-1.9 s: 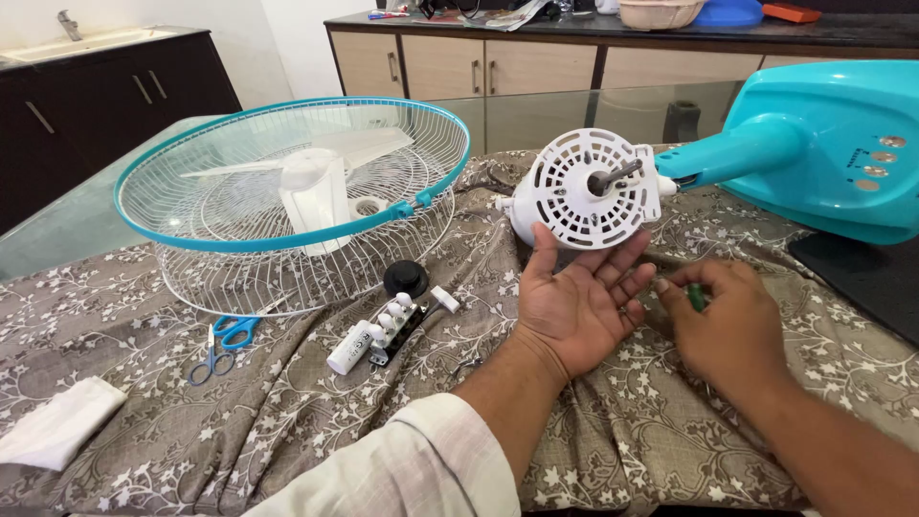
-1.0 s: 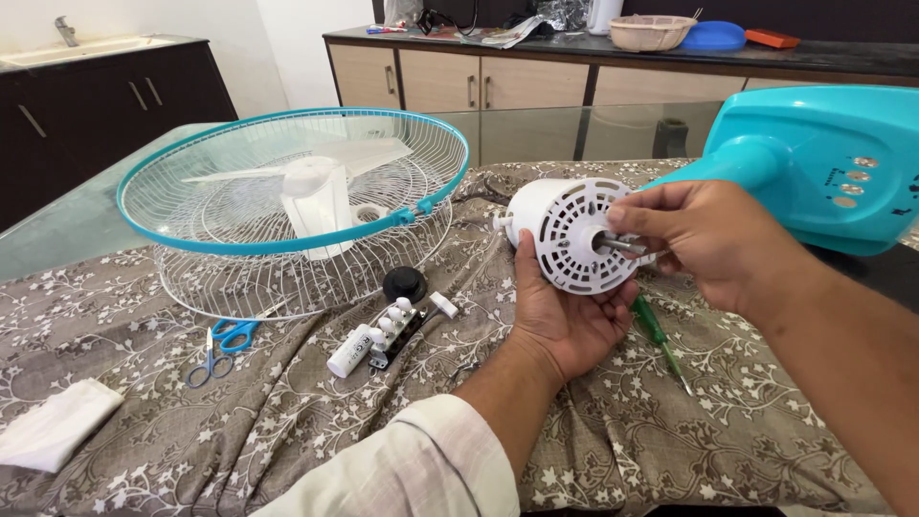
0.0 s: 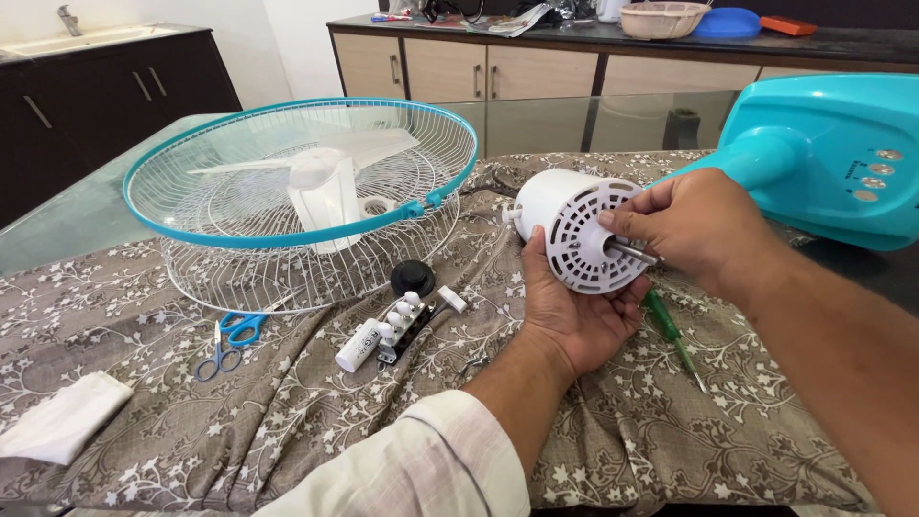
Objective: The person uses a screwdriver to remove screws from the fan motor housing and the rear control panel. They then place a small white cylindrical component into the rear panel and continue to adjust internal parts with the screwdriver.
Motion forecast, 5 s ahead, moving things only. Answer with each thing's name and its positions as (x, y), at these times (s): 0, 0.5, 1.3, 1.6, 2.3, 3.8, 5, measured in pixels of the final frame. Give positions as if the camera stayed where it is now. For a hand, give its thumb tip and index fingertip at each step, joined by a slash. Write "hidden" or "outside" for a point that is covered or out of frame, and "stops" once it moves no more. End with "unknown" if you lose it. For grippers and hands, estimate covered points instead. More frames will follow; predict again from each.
green screwdriver: (671, 332) (671, 332) (671, 332) (671, 332) (671, 332) (677, 252) (663, 241)
left hand: (528, 225)/(620, 242) (531, 226)/(621, 242) (532, 229)/(621, 243) (530, 229)/(620, 244) (527, 227)/(621, 240) (555, 223)/(615, 232) (576, 226)/(624, 240)
right hand: (600, 220)/(611, 225) (606, 222)/(614, 227) (605, 224)/(618, 228) (602, 220)/(615, 222) (664, 258)/(668, 264) (684, 265)/(688, 249) (679, 238)/(684, 256)

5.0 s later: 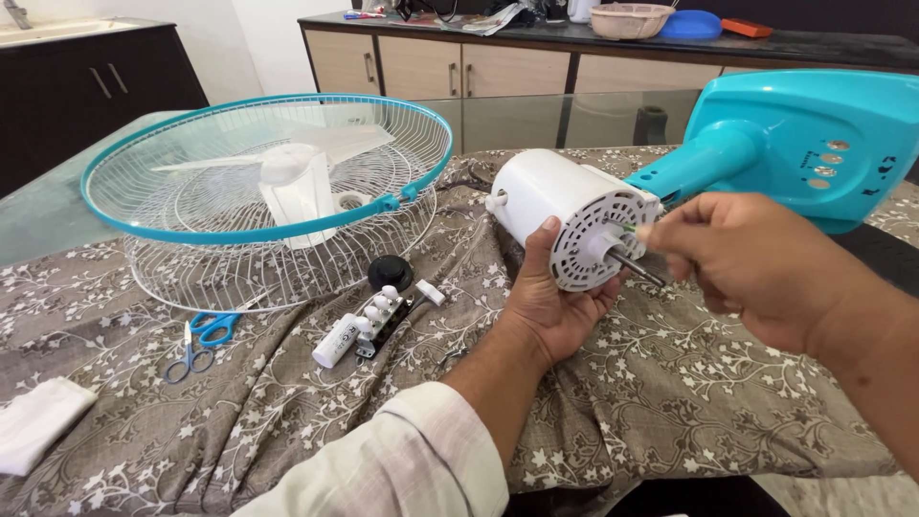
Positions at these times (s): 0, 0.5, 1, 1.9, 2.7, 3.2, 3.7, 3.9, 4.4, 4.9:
green screwdriver: (633, 230) (652, 241) (634, 225) (660, 229) (634, 225) (645, 233) (626, 228) stops
left hand: (550, 218)/(597, 231) (547, 215)/(598, 227) (547, 216)/(600, 230) (536, 216)/(596, 227) stops
right hand: (648, 226)/(653, 244) (646, 219)/(640, 236) (656, 233)/(669, 237) (656, 239)/(673, 222) (634, 241)/(657, 230) (637, 246)/(660, 226) (648, 229)/(671, 264) (640, 233)/(661, 238) (637, 232)/(647, 225) (630, 227)/(651, 247)

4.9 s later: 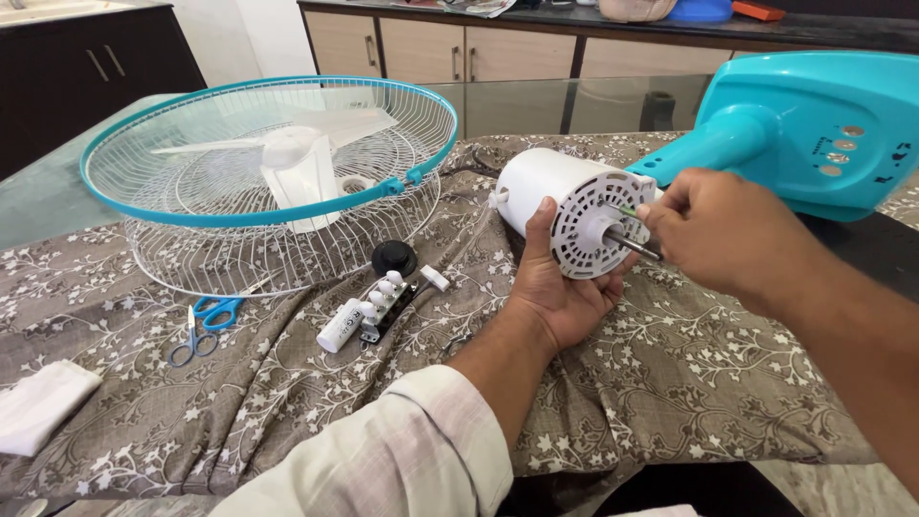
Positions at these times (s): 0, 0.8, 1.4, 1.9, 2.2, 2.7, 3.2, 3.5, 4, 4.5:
green screwdriver: (630, 213) (632, 209) (690, 259) (734, 296) (729, 289) (721, 293) (728, 295) (679, 328) (476, 269) (318, 295)
left hand: (540, 197)/(608, 214) (547, 198)/(612, 215) (517, 198)/(569, 195) (517, 201)/(531, 194) (527, 203)/(549, 201) (534, 212)/(510, 189) (737, 362)/(731, 326) (669, 368)/(642, 287) (453, 310)/(461, 279) (303, 335)/(310, 319)
right hand: (641, 213)/(661, 233) (653, 208)/(655, 214) (723, 287)/(738, 285) (751, 310)/(740, 278) (754, 303)/(744, 275) (736, 306)/(730, 283) (751, 310)/(746, 283) (711, 345)/(696, 324) (656, 335)/(661, 304) (653, 351)/(664, 337)

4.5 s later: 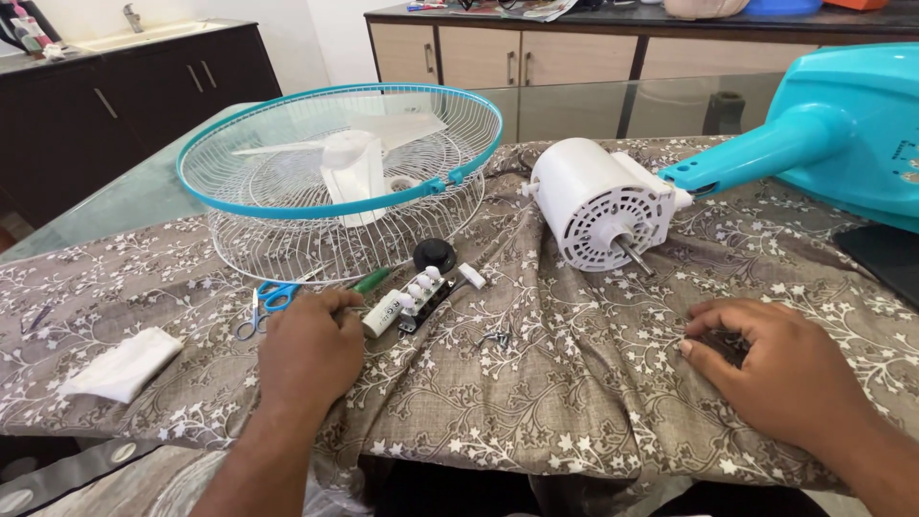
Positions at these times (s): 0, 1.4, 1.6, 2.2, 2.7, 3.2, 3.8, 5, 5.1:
teal fan body with white motor: (732, 158) (744, 145) (749, 138) (735, 119) (728, 111) (726, 117) (752, 112) outside outside
green screwdriver: (365, 284) (353, 304) stops
left hand: (348, 319)/(354, 305) (642, 238)/(649, 254) (619, 203)/(619, 209) (574, 151)/(574, 155) (584, 127)/(597, 139) (871, 205)/(773, 170) (869, 199)/(808, 182) (541, 355)/(558, 310) (541, 347)/(551, 306)
right hand: (687, 354)/(701, 342) (681, 338)/(699, 331) (687, 336)/(706, 330) (698, 328)/(714, 330) (719, 331)/(727, 337) (816, 313)/(848, 287) (820, 308)/(853, 280) (904, 408)/outside (899, 401)/outside

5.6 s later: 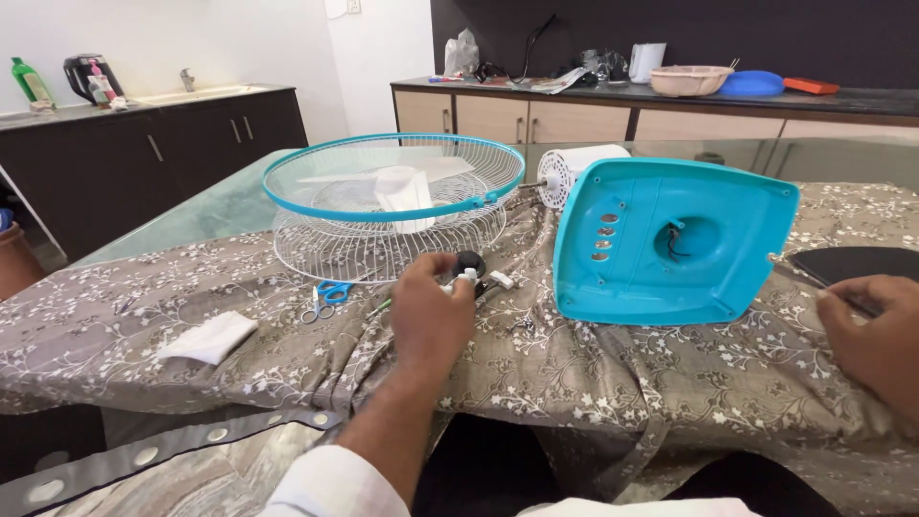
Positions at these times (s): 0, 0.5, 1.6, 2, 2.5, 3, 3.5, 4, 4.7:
teal fan body with white motor: (663, 234) (663, 234) (663, 234) (663, 234) (608, 198) (605, 195) (607, 198) (614, 207) (614, 207)
black switch assembly with white buttons: (468, 284) (454, 281) (465, 207) (591, 221) (574, 220) stops
left hand: (463, 280)/(449, 262) (428, 296)/(423, 275) (441, 232)/(458, 247) (561, 237)/(542, 261) (568, 258)/(515, 224) (558, 261)/(519, 241) (555, 269)/(521, 240) (484, 250)/(469, 231) (508, 305)/(492, 285)
right hand: (816, 294)/(828, 298) (671, 340)/(678, 325) (619, 281)/(624, 269) (595, 220)/(590, 220) (571, 219)/(580, 218) (564, 216)/(581, 220) (563, 222)/(578, 227) (580, 251)/(591, 282) (557, 291)/(578, 292)

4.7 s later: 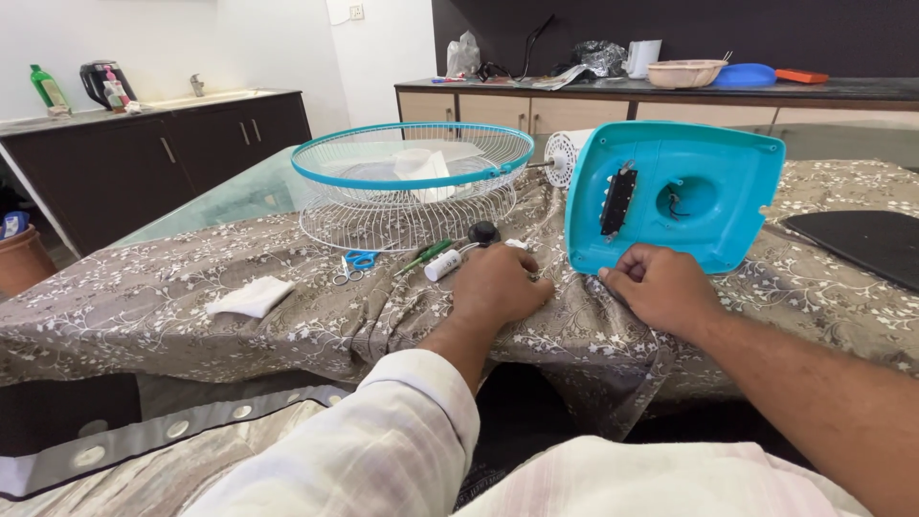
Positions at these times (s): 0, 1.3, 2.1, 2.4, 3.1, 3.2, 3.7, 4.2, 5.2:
left hand: (550, 287)/(534, 268) (526, 277)/(525, 274) (528, 279)/(525, 273) (516, 258)/(516, 256) (600, 245)/(581, 242) (602, 252)/(583, 248) (601, 254)/(569, 224) (592, 256)/(534, 209) (600, 265)/(554, 218)
right hand: (601, 278)/(621, 281) (602, 281)/(620, 284) (603, 284)/(621, 286) (602, 283)/(618, 286) (612, 253)/(610, 248) (611, 257)/(608, 251) (608, 266)/(607, 266) (613, 247)/(613, 249) (610, 245)/(616, 259)

